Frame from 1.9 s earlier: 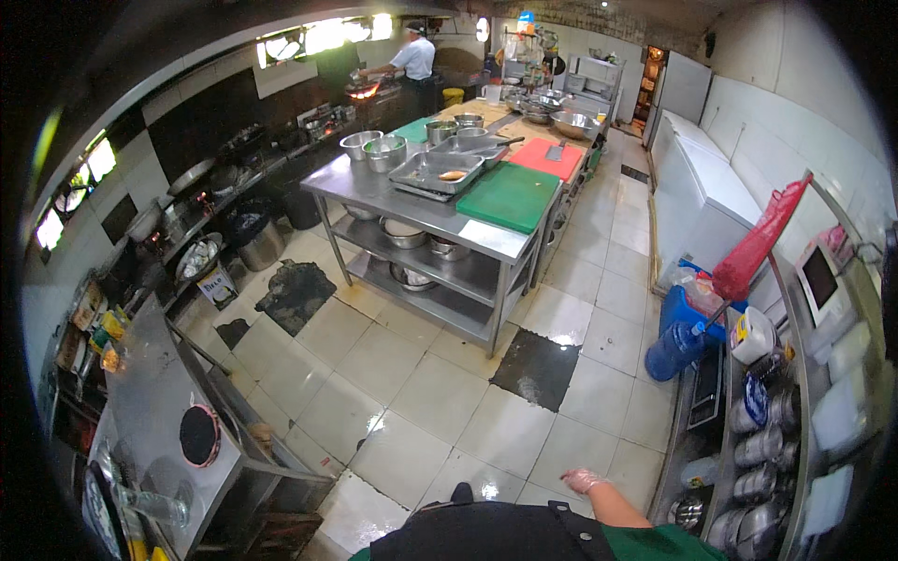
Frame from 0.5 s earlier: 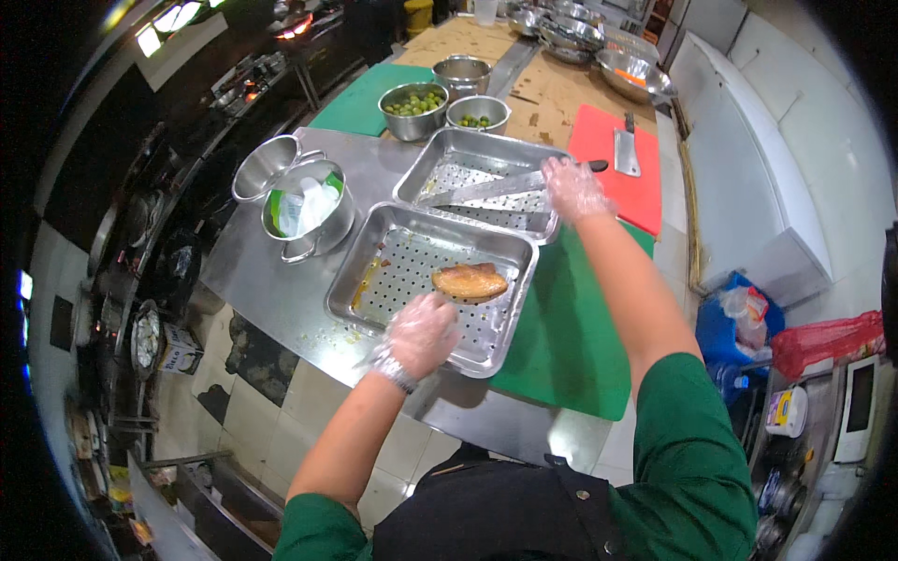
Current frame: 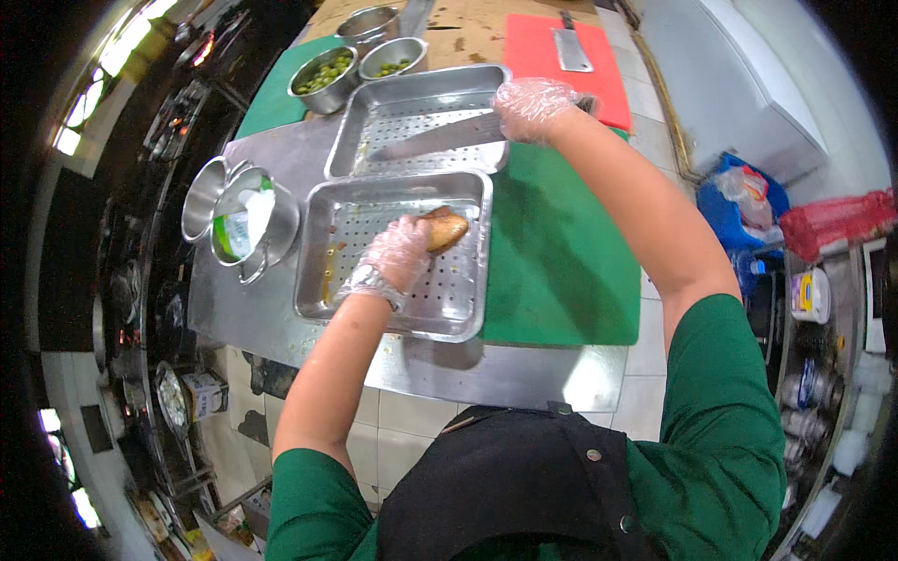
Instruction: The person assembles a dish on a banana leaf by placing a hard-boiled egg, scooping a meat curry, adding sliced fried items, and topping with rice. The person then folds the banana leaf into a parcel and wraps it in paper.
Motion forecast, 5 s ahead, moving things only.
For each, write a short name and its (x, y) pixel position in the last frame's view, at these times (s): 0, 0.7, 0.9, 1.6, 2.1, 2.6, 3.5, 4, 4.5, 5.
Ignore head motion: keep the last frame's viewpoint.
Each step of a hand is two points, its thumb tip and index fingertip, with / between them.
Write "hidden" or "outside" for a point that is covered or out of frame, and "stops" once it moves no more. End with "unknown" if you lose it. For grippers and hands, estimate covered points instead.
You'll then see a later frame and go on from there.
long kitchen knife with dark handle: (480, 130) (671, 284) (644, 307) (600, 298) (588, 285) (590, 293) (585, 300) (564, 278) (566, 311) (569, 301)
golden fried piece of meat: (436, 230) (574, 291) (568, 285) stops
left hand: (419, 250)/(418, 234) (555, 277)/(545, 262) (554, 296)/(536, 270) (548, 293)/(545, 277) (548, 290)/(547, 272) (551, 286)/(548, 274) (540, 297)/(542, 286) (539, 296)/(541, 285) (540, 303)/(541, 300) (540, 308)/(538, 298)
right hand: (519, 123)/(520, 118) (647, 304)/(648, 302) (635, 319)/(640, 318) (617, 318)/(621, 315) (607, 298)/(612, 296) (612, 316)/(619, 315) (603, 318)/(613, 312) (582, 284)/(590, 277) (587, 332)/(593, 325) (588, 307)/(599, 299)

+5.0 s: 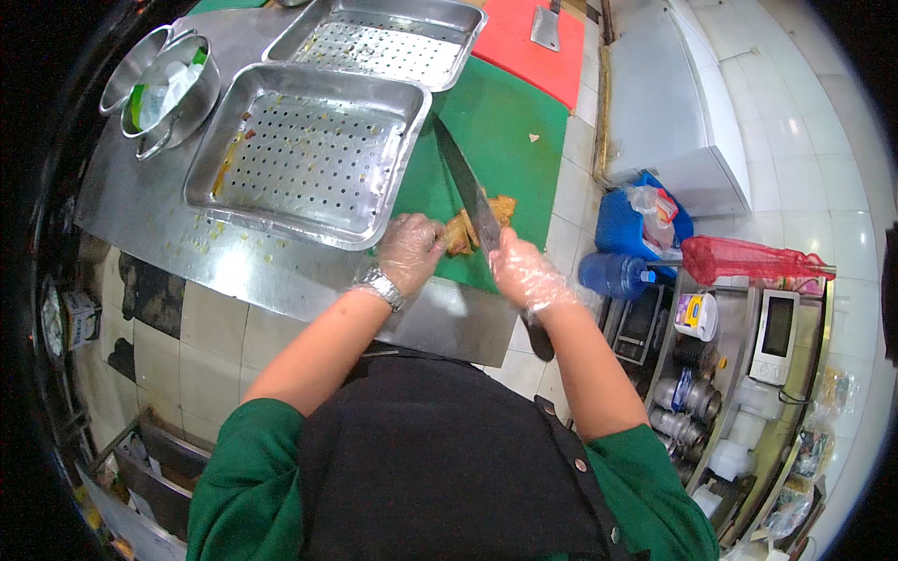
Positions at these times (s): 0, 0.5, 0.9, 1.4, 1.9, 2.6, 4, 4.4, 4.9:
long kitchen knife with dark handle: (487, 229) (460, 211) (525, 280) (467, 255) (477, 217) (489, 159) hidden hidden hidden
golden fried piece of meat: (470, 229) (475, 224) (495, 218) (486, 195) (458, 178) (430, 323) outside outside outside
left hand: (439, 245)/(439, 234) (438, 250)/(441, 229) (487, 258)/(502, 200) (489, 216)/(498, 182) (446, 149)/(457, 136) (396, 280)/(433, 247) outside outside outside
right hand: (491, 252)/(503, 248) (467, 236)/(471, 232) (513, 307)/(512, 307) (454, 283)/(462, 282) (478, 252)/(485, 247) (487, 190)/(495, 167) (365, 488)/(357, 478) outside outside

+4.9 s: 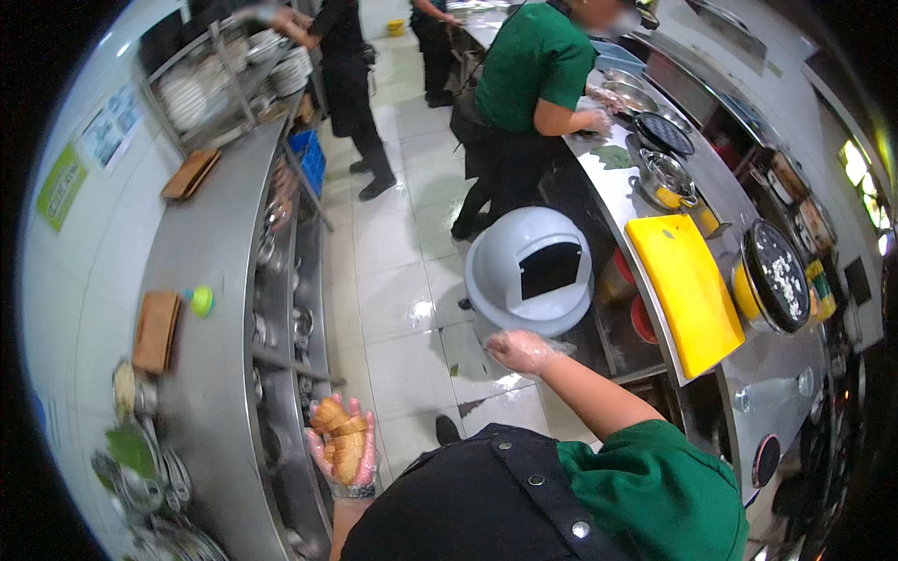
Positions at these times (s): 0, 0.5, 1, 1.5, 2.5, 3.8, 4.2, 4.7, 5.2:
golden fried piece of meat: (341, 438) (334, 228) (348, 138) (421, 85) (588, 96) (575, 106) (575, 106) (575, 106) hidden
large steel mixing bowl of curry: (630, 98) (630, 98) (630, 98) (630, 98) (630, 98) (601, 104) (580, 93) stops
metal serving spoon: hidden hidden hidden hidden hidden (602, 114) (600, 105) (595, 100) (560, 86)
left hand: (309, 429)/(314, 405) (315, 199)/(328, 186) (341, 112)/(352, 109) (422, 62)/(433, 62) (587, 76)/(593, 78) (578, 95)/(576, 99) (558, 83)/(557, 85) stops
right hand: (495, 351)/(493, 347) (495, 244)/(493, 245) (400, 100)/(398, 99) (445, 83)/(445, 85) (495, 85)/(500, 91) (604, 116)/(609, 120) (606, 104)/(611, 110) (599, 101)/(601, 106) (569, 85)/(573, 89)

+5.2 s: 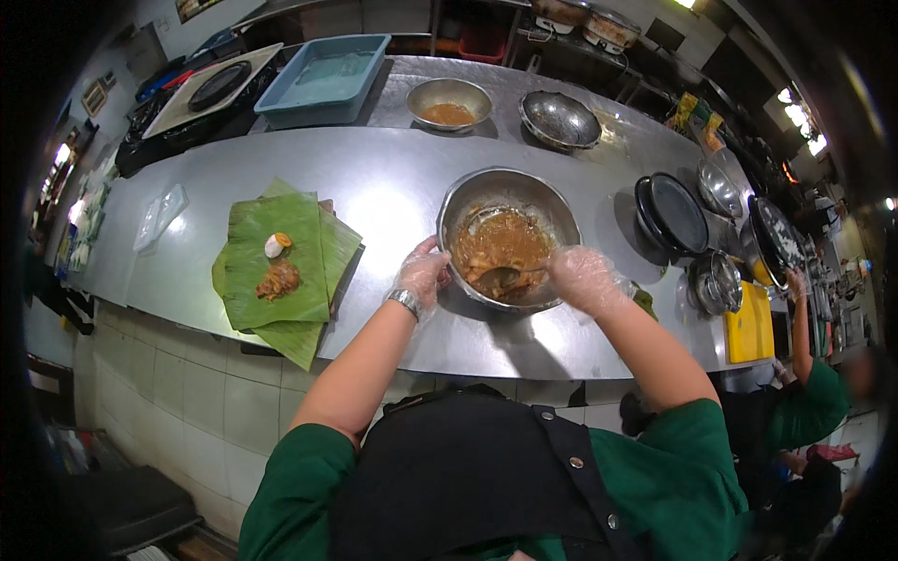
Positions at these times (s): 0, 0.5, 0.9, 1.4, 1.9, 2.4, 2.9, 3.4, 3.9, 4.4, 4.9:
large steel mixing bowl of curry: (509, 238) (509, 243) (510, 239) (510, 243) (513, 243) (510, 240) (526, 244) stops
metal serving spoon: (519, 276) (537, 250) (527, 223) (548, 258) (527, 261) (507, 231) (562, 271) (567, 273) (563, 236) (544, 279) (551, 281)
left hand: (450, 255)/(444, 238) (465, 279)/(450, 254) (468, 278)/(453, 252) (467, 275)/(457, 251) (465, 276)/(454, 249) (459, 270)/(450, 247) (470, 272)/(460, 247) stops
right hand: (557, 270)/(561, 266) (564, 252)/(567, 250) (557, 228)/(556, 223) (585, 261)/(586, 257) (544, 249)/(552, 251) (543, 232)/(540, 230) (582, 264)/(583, 264) (591, 270)/(594, 268) (586, 234)/(588, 238) (573, 280)/(565, 276) (573, 283)/(567, 279)

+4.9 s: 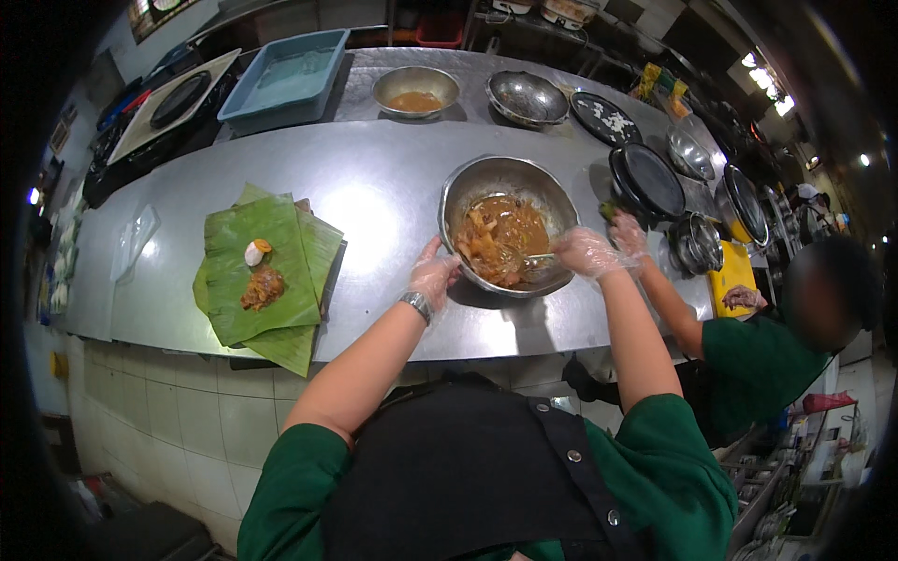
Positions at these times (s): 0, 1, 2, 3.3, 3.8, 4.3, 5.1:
large steel mixing bowl of curry: (509, 226) (492, 231) stops
metal serving spoon: (537, 257) (526, 251) (335, 237) (284, 261) (271, 266) (414, 191) (495, 274)
left hand: (458, 259)/(444, 235) (316, 373)/(316, 362) (322, 465)/(319, 459) (329, 487)/(327, 483) (320, 486)/(317, 484) (316, 467)/(312, 461) (316, 463)/(313, 458)
right hand: (559, 256)/(553, 253) (555, 258)/(551, 255) (420, 217)/(420, 213) (336, 235)/(337, 234) (336, 250)/(337, 247) (494, 205)/(490, 198) (549, 277)/(551, 278)

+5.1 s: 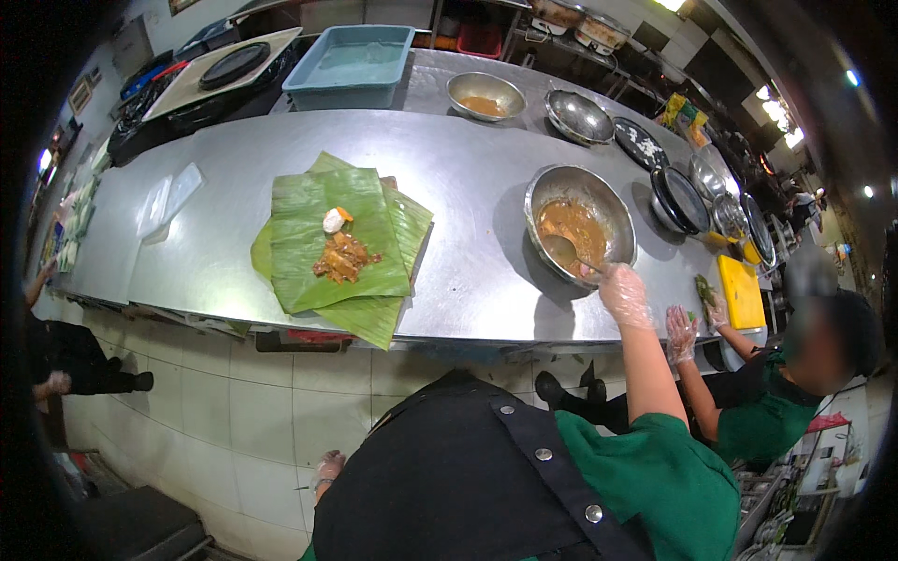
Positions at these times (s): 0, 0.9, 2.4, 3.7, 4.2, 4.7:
metal serving spoon: (582, 262) hidden (628, 275) hidden hidden hidden
small green and blue plastic cup: hidden hidden outside outside (720, 558) (770, 450)
left hand: (345, 453)/(340, 449) (360, 438)/(352, 433) (401, 323)/(399, 305) (672, 476)/(672, 469) (602, 432)/(598, 425) (671, 404)/(663, 397)
right hand: (611, 273)/(611, 275) (573, 238)/(578, 226) (508, 529)/(510, 526) outside (728, 556)/(726, 557) (776, 457)/(774, 447)

